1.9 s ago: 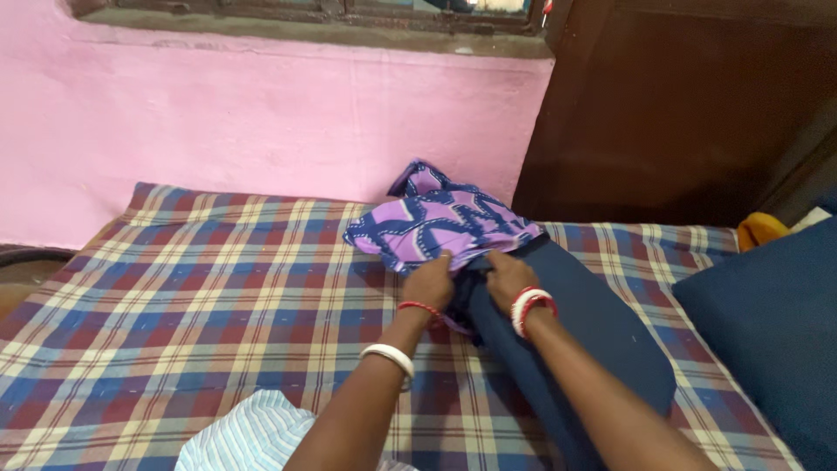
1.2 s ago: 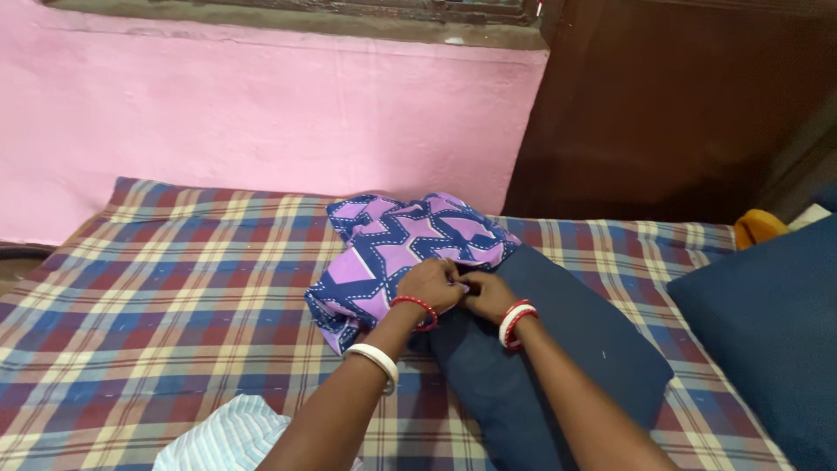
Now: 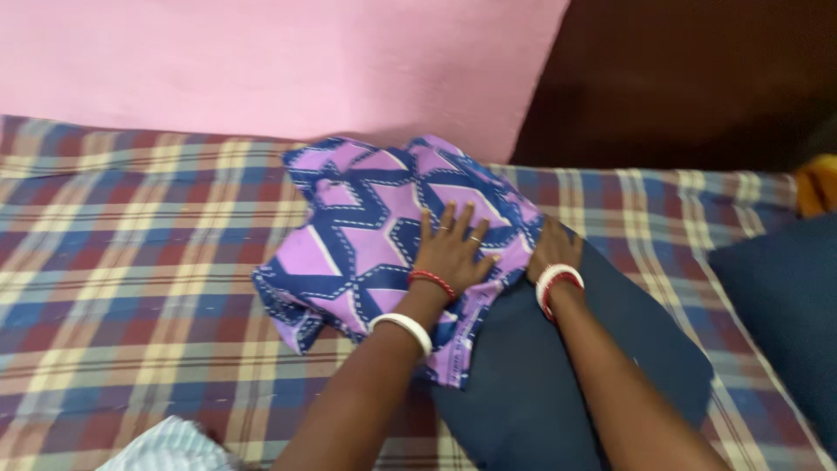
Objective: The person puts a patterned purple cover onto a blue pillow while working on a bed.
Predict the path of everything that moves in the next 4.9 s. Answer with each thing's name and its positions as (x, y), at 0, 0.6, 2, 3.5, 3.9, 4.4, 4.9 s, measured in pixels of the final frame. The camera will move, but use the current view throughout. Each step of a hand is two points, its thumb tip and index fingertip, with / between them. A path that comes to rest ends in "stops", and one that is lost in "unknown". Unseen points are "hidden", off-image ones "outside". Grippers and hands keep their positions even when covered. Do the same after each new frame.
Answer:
purple patterned pillow cover: (392, 242) (393, 244) (376, 276) (359, 273) (353, 298) (350, 299) (353, 279)
dark blue pillow: (562, 347) (557, 356) (641, 372) (619, 361) (618, 384) (605, 377) (594, 355)
left hand: (494, 257)/(484, 219) (493, 259)/(482, 221) (485, 266)/(501, 186) (542, 132)/(531, 130) (460, 155)/(444, 140) (429, 189)/(433, 184) (478, 182)/(479, 176)
right hand: (537, 255)/(548, 214) (543, 219)/(531, 220) (503, 284)/(526, 231) (522, 246)/(515, 228) (483, 276)/(491, 235) (469, 309)/(471, 235) (483, 251)/(476, 222)

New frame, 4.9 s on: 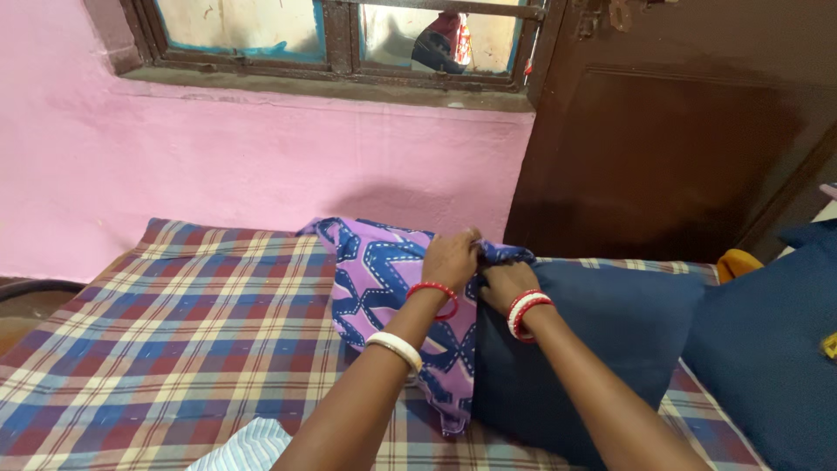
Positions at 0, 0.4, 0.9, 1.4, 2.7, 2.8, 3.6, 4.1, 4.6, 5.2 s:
purple patterned pillow cover: (405, 304) (400, 301) (405, 294) (398, 301) (405, 300) (404, 300) (409, 302) (410, 267) (405, 286) (396, 294)
dark blue pillow: (556, 347) (559, 351) (551, 347) (549, 350) (552, 351) (553, 351) (560, 353) (578, 314) (557, 318) (560, 328)
left hand: (479, 242)/(479, 241) (494, 290)/(471, 235) (492, 299)/(479, 243) (477, 266)/(471, 255) (464, 265)/(459, 249) (463, 254)/(462, 249) (466, 281)/(466, 256) (454, 213)/(449, 198) (469, 280)/(454, 242) (446, 285)/(452, 263)
right hand: (484, 287)/(479, 271) (494, 297)/(494, 260) (502, 306)/(509, 258) (510, 318)/(511, 258) (501, 310)/(518, 266) (501, 311)/(516, 267) (502, 330)/(519, 271) (512, 268)/(529, 236) (498, 297)/(521, 250) (504, 313)/(511, 277)

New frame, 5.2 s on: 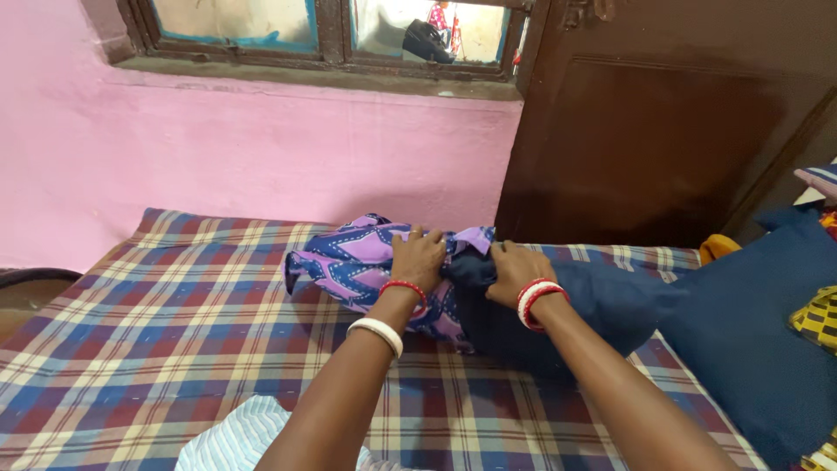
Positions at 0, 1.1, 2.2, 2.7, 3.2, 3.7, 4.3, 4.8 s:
purple patterned pillow cover: (386, 277) (380, 297) (387, 294) (396, 294) (396, 298) (395, 303) (400, 303) (409, 299)
dark blue pillow: (543, 307) (527, 340) (540, 347) (547, 347) stops
left hand: (434, 268)/(440, 247) (466, 318)/(460, 292) (462, 302)/(450, 276) (473, 297)/(461, 275) (461, 290)/(449, 268) (461, 289)/(449, 269) (465, 296)/(455, 276) (450, 297)/(443, 278)
right hand: (490, 293)/(496, 259) (469, 289)/(475, 279) (482, 295)/(492, 293) (516, 296)/(527, 299) (478, 284)/(490, 270) (493, 271)/(505, 264) (519, 280)/(539, 287) (525, 293)/(537, 291)

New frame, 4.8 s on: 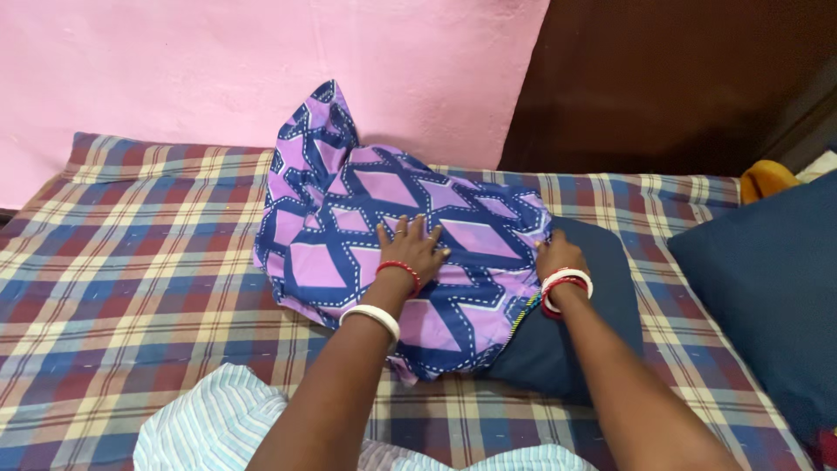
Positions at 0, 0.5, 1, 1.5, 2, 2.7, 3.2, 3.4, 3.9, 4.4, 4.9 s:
left hand: (448, 250)/(440, 226) (452, 245)/(444, 219) (449, 248)/(441, 220) (449, 250)/(443, 224) (504, 249)/(487, 226) (430, 229)/(416, 202) (419, 248)/(414, 213) (424, 241)/(411, 211) (430, 241)/(413, 214) (483, 235)/(466, 214) (423, 212)/(414, 189)
right hand: (538, 244)/(553, 240) (461, 244)/(476, 218) (475, 217)/(504, 205) (483, 231)/(499, 209) (491, 252)/(499, 218) (484, 242)/(500, 221) (399, 240)/(418, 213) (426, 224)/(440, 198) (470, 235)/(495, 215) (474, 243)/(493, 219) (468, 237)/(492, 218)

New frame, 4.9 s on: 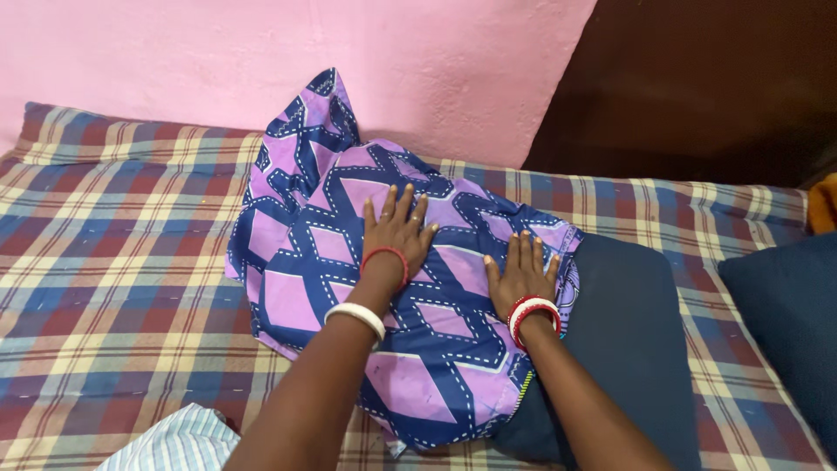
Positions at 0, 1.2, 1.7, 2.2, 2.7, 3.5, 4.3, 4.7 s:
left hand: (437, 227)/(427, 195) (433, 226)/(418, 192) (435, 257)/(409, 218) (419, 259)/(409, 213) (436, 256)/(412, 215) (515, 272)/(501, 234) (442, 262)/(418, 221) (438, 261)/(417, 220)
right hand: (489, 258)/(520, 234) (489, 256)/(518, 233) (473, 238)/(513, 229) (410, 227)/(434, 196) (495, 242)/(528, 221) (498, 278)/(518, 240) (487, 258)/(522, 232) (419, 272)/(459, 235)

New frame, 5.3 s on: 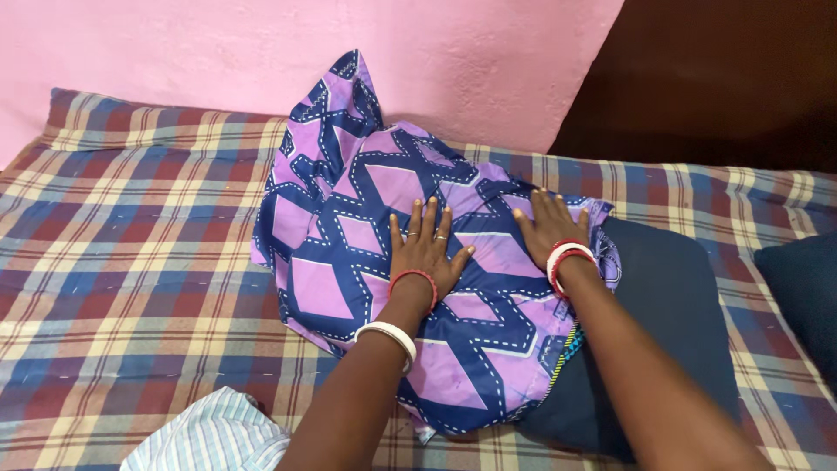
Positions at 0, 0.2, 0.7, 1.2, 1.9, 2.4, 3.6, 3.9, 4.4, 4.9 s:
purple patterned pillow cover: (418, 262) (419, 264) (418, 261) (423, 262) (413, 260) (414, 267) (476, 268) (483, 282) (486, 288) (472, 283)
dark blue pillow: (641, 340) (641, 340) (641, 340) (641, 340) (641, 340) (648, 328) (819, 342) outside outside (832, 325)
left hand: (471, 247)/(446, 207) (472, 248)/(447, 206) (470, 254)/(444, 212) (516, 261)/(493, 217) (512, 250)/(499, 212) (512, 260)/(496, 223) (606, 216)/(571, 148) (605, 214)/(570, 122) (564, 181)/(550, 176) (604, 220)/(603, 210)
right hand: (516, 214)/(534, 189) (520, 219)/(543, 199) (513, 256)/(542, 224) (520, 266)/(544, 235) (530, 223)/(555, 194) (522, 239)/(574, 194) (624, 289)/(657, 232) (651, 238)/(660, 224) (604, 266)/(624, 200) (596, 271)/(655, 178)

